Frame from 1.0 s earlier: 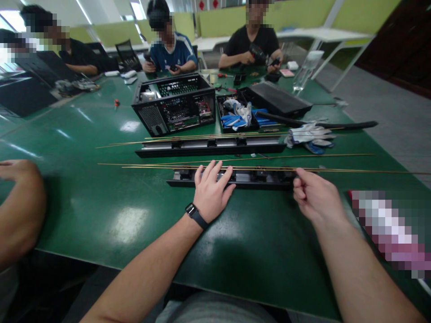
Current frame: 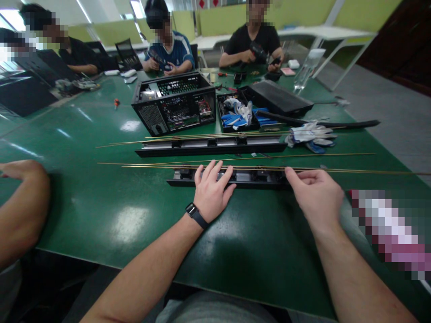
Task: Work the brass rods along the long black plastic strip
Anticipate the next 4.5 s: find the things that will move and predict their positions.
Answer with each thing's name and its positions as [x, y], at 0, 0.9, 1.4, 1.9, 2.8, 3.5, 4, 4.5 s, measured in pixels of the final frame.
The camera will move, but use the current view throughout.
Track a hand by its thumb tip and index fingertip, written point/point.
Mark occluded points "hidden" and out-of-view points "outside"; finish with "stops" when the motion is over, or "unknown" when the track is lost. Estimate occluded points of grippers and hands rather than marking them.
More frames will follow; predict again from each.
right hand: [282, 167]/[297, 178] [257, 173]/[263, 175] [310, 151]/[304, 170] [300, 157]/[303, 173] [292, 163]/[293, 177] [276, 174]/[291, 180] stops

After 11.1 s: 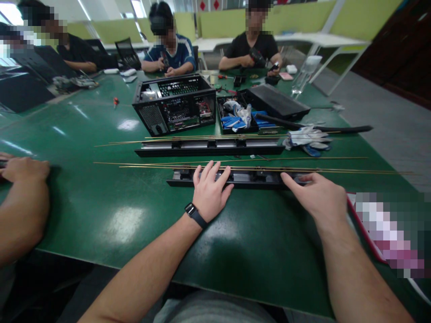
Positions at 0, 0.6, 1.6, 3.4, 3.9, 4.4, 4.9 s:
left hand: [228, 182]/[230, 168] [225, 180]/[227, 168] [218, 176]/[224, 167] [222, 178]/[225, 166] stops

